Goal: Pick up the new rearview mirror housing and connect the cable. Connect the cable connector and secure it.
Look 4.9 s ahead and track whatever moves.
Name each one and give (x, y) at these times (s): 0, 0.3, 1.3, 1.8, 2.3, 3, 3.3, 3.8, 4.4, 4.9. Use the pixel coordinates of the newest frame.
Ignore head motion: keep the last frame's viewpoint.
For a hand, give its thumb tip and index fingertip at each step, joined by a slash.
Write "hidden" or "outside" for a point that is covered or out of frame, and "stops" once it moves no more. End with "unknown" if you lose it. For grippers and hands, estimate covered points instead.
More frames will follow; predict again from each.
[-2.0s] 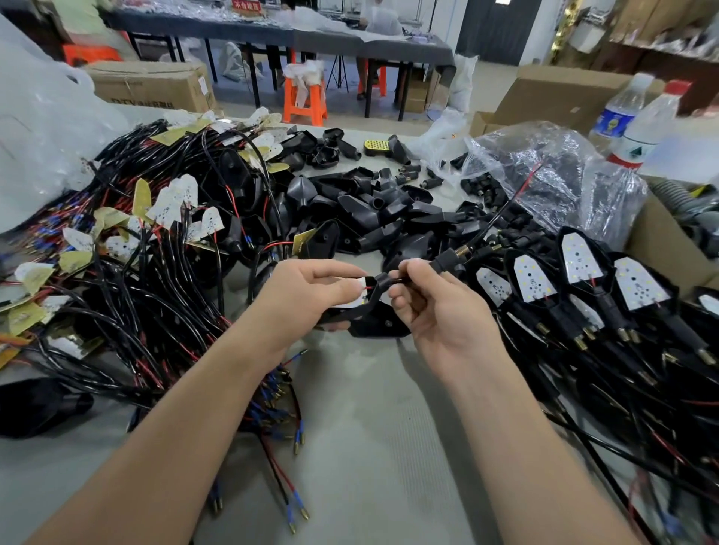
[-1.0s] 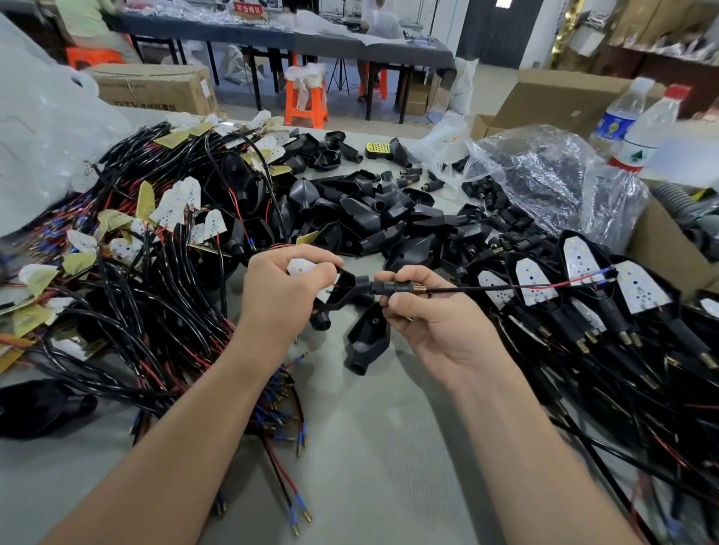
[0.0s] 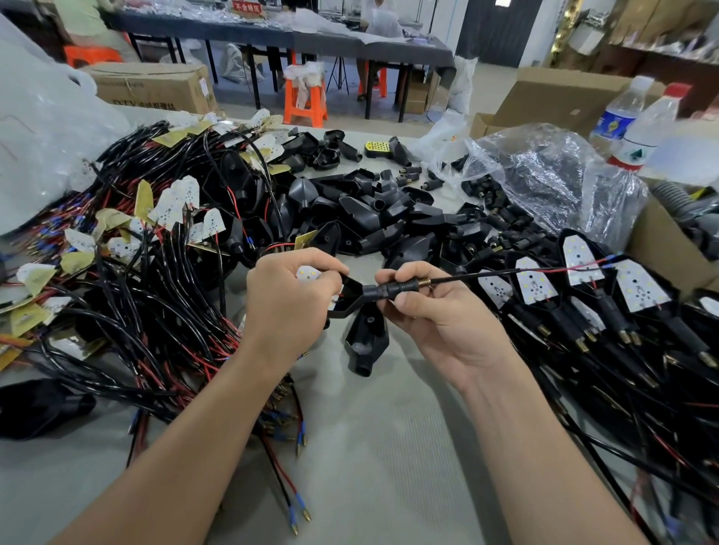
black mirror housing with LED board and cable: (339, 292) (337, 292) (337, 293) (357, 273) (357, 274) (351, 270) (360, 284) (447, 287) stops
black connector stem with brass thread: (400, 289) (395, 285) (381, 289) (419, 272) (416, 273) (402, 261) (419, 274) (445, 294) (474, 317) (474, 317)
black mirror housing shell: hidden hidden hidden hidden hidden hidden hidden (408, 255) (408, 255) (395, 272)
black mirror housing shell: (366, 338) (366, 338) (366, 338) (366, 338) (366, 338) (366, 338) (366, 338) (366, 338) (328, 340) (339, 350)
black mirror housing shell: (319, 312) (319, 312) (319, 312) (319, 312) (319, 312) hidden hidden hidden (312, 289) (320, 298)
left hand: (333, 276)/(351, 275) (330, 274)/(345, 265) (332, 272)/(347, 267) (338, 254)/(345, 244) (338, 265)/(341, 259) (327, 263)/(341, 266) (342, 268)/(358, 266) (348, 272)/(356, 264) (308, 279)/(324, 260) (303, 280)/(327, 263)
right hand: (388, 306)/(398, 282) (381, 302)/(391, 280) (371, 301)/(375, 281) (399, 291)/(409, 268) (395, 292)/(408, 265) (397, 268)/(395, 298) (368, 299)/(366, 278) (489, 303)/(475, 262) (363, 314)/(343, 300) (399, 276)/(393, 247)

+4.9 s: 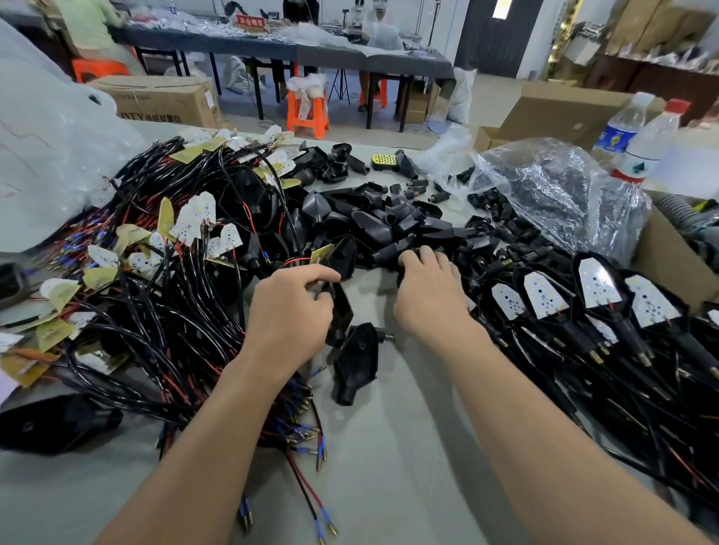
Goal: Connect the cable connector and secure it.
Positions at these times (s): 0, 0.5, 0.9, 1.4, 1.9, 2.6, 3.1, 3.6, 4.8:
black mirror housing shell: (409, 287) (397, 302) (371, 293) (244, 253) (227, 250) (355, 306) (351, 292) (343, 301) (356, 305)
LED board with black cable: hidden hidden hidden hidden (315, 219) (438, 248) (458, 236) (474, 237) (452, 276)
left hand: (319, 294)/(343, 278) (321, 286)/(342, 269) (324, 288)/(339, 267) (232, 232)/(254, 226) (221, 229)/(248, 225) (359, 282)/(384, 287) (352, 267)/(376, 267) (349, 278)/(372, 264) (347, 263)/(376, 288)
right hand: (411, 290)/(404, 260) (418, 269)/(403, 260) (392, 290)/(379, 291) (302, 278)/(295, 297) (303, 229)/(313, 255) (423, 244)/(418, 245) (422, 250)/(422, 248) (430, 254)/(428, 249) (377, 289)/(376, 281)

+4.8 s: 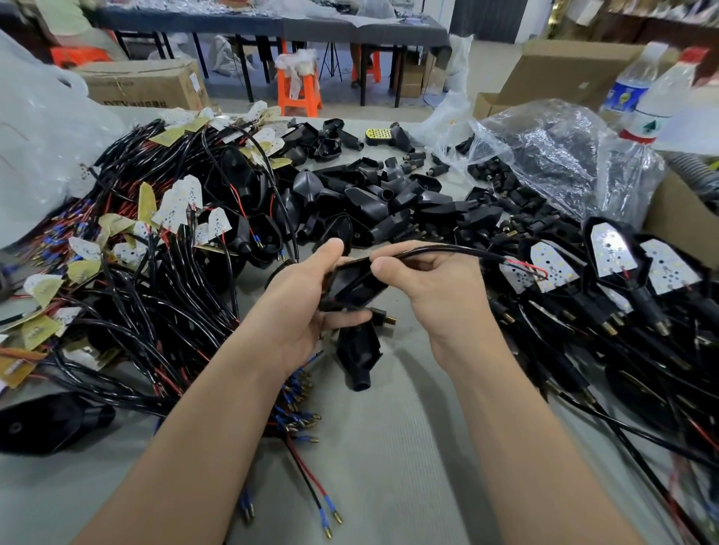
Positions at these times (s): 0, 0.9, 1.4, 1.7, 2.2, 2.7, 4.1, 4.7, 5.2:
black mirror housing shell: (353, 285) (383, 259) (440, 232) (466, 236) (403, 277) (391, 282) (509, 251) (437, 284) hidden
LED board with black cable: (455, 249) (451, 240) (329, 222) (385, 327) (381, 373) (373, 373) (411, 321) (359, 298) (336, 257)
left hand: (342, 242)/(374, 267) (326, 256)/(337, 244) (205, 254)/(204, 232) (311, 291)/(332, 271) (363, 261)/(368, 260) (355, 241)/(367, 255) (359, 346)/(372, 317) (286, 271)/(329, 269) (276, 255)/(305, 224)
right hand: (375, 268)/(373, 259) (370, 287)/(376, 228) (451, 229)/(445, 224) (469, 222)/(438, 220) (397, 246)/(366, 273) (398, 244)/(380, 276) (508, 251)/(509, 241) (459, 255)/(466, 218) (374, 272)/(366, 289)

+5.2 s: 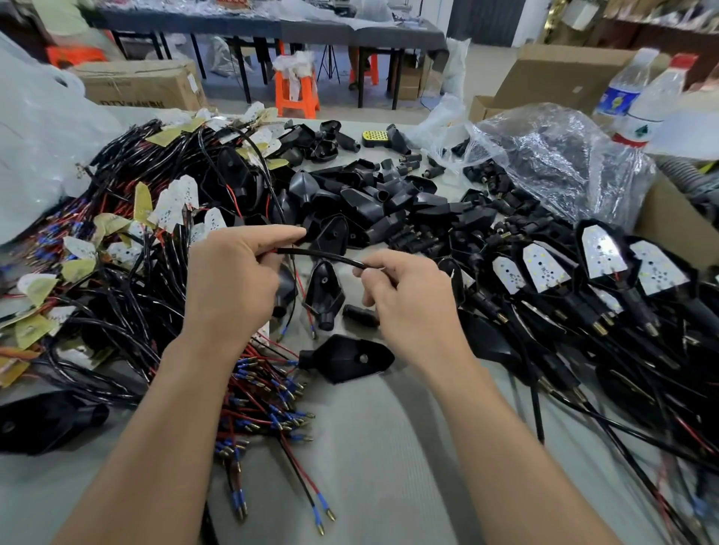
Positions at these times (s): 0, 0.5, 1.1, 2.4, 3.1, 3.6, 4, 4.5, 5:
black mirror housing shell: hidden hidden (412, 309) (376, 292) (373, 280) (370, 295) (370, 292) (369, 288) (374, 284)
LED board with black cable: (331, 257) (318, 274) (437, 222) (425, 232) (434, 242) (426, 244) (433, 246) (435, 247) (438, 234)
left hand: (272, 255)/(300, 224) (193, 239)/(228, 229) (405, 288)/(414, 275) (401, 304)/(384, 276) (374, 286)/(369, 270) (372, 304)/(372, 283) (382, 305)/(373, 289) (374, 295)/(362, 277) (369, 293)/(382, 275)
right hand: (369, 273)/(361, 289) (372, 298)/(365, 309) (418, 250)/(416, 253) (392, 263)/(384, 263) (397, 257)/(397, 254) (387, 270)/(385, 270) (393, 267)/(391, 269) (393, 269)/(392, 270) (402, 256)/(397, 248)

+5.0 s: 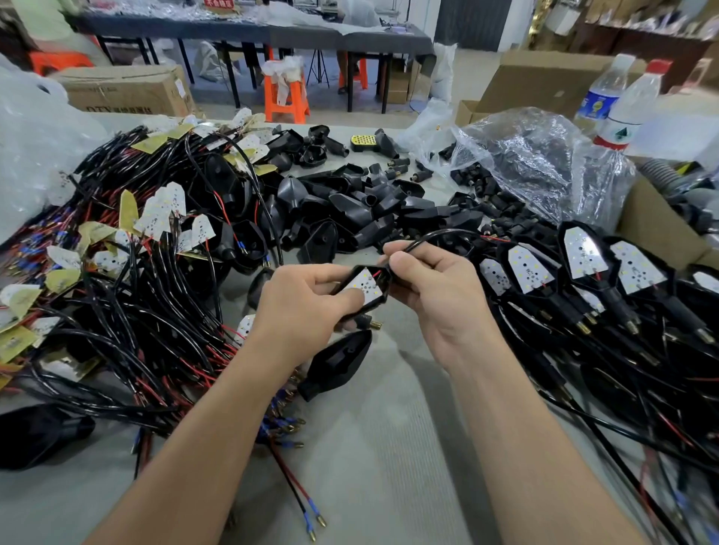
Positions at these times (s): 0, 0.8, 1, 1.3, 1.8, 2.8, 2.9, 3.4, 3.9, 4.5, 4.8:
black mirror housing shell: (363, 289) (446, 434) (446, 435) (451, 428) (427, 444) (417, 454) stops
LED board with black cable: (425, 238) (323, 342) (325, 347) (322, 349) (310, 377) (315, 404) (315, 404) (313, 404) (314, 407) (309, 417) (317, 411)
black connector stem with brass thread: (363, 321) (363, 321) (363, 321) (363, 321) (363, 321) (392, 257) (402, 253) (391, 263) (397, 264) (381, 271) (373, 271)
left hand: (358, 297)/(370, 279) (269, 225)/(286, 230) (295, 248)/(302, 274) (302, 253)/(321, 276) (297, 249)/(319, 271) (329, 276)/(327, 279) (335, 277)/(333, 280) (334, 285)/(336, 287) (344, 289)/(350, 290) (333, 297)/(336, 302) (360, 290)/(358, 285)
right hand: (390, 260)/(384, 252) (373, 404)/(362, 418) (375, 406)/(360, 417) (380, 416)/(360, 425) (370, 298)/(372, 312) (401, 259)/(392, 251) (410, 252)/(398, 251) (402, 258)/(388, 249) (405, 265)/(393, 252) (389, 272)/(375, 260) (382, 272)/(368, 260)

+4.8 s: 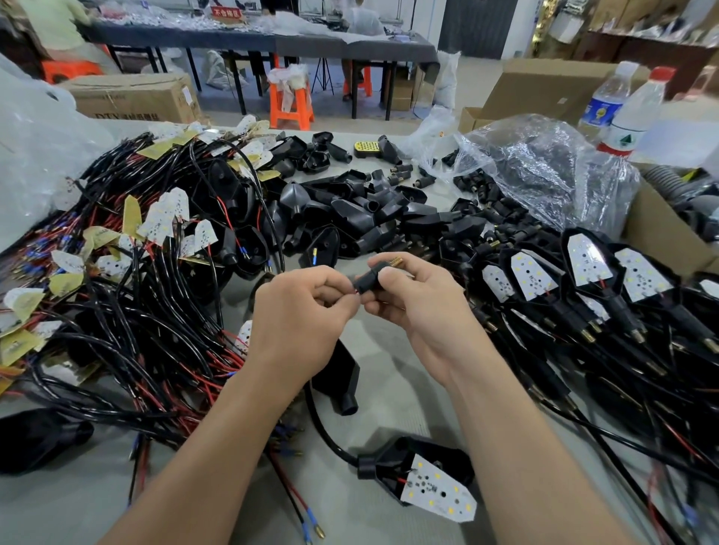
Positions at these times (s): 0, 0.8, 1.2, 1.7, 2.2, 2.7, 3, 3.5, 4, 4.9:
black mirror housing shell: (420, 467) (421, 470) (418, 469) (418, 473) (418, 474) (417, 470) (417, 473) (419, 474) (420, 474) (403, 465)
LED board with black cable: (316, 418) (331, 404) (315, 399) (346, 373) (349, 374) (342, 380) (350, 377) (347, 371) (346, 374) (328, 377)
black connector stem with brass thread: (372, 278) (380, 283) (364, 298) (389, 276) (389, 277) (376, 291) (397, 277) (391, 272) (390, 266) (382, 279)
left hand: (361, 296)/(359, 291) (360, 300)/(365, 299) (330, 266)/(347, 270) (327, 296)/(320, 302) (347, 294)/(342, 314) (356, 313)/(356, 326) (355, 282)/(357, 284) (345, 273)/(347, 264) (348, 269)/(354, 278) (362, 278)/(356, 274)
right hand: (383, 278)/(368, 266) (404, 256)/(372, 270) (383, 272)/(358, 289) (414, 252)/(386, 261) (411, 249)/(387, 264) (391, 267)/(372, 277) (413, 259)/(394, 263) (409, 251)/(394, 248) (405, 243)/(390, 249) (392, 262)/(365, 274)

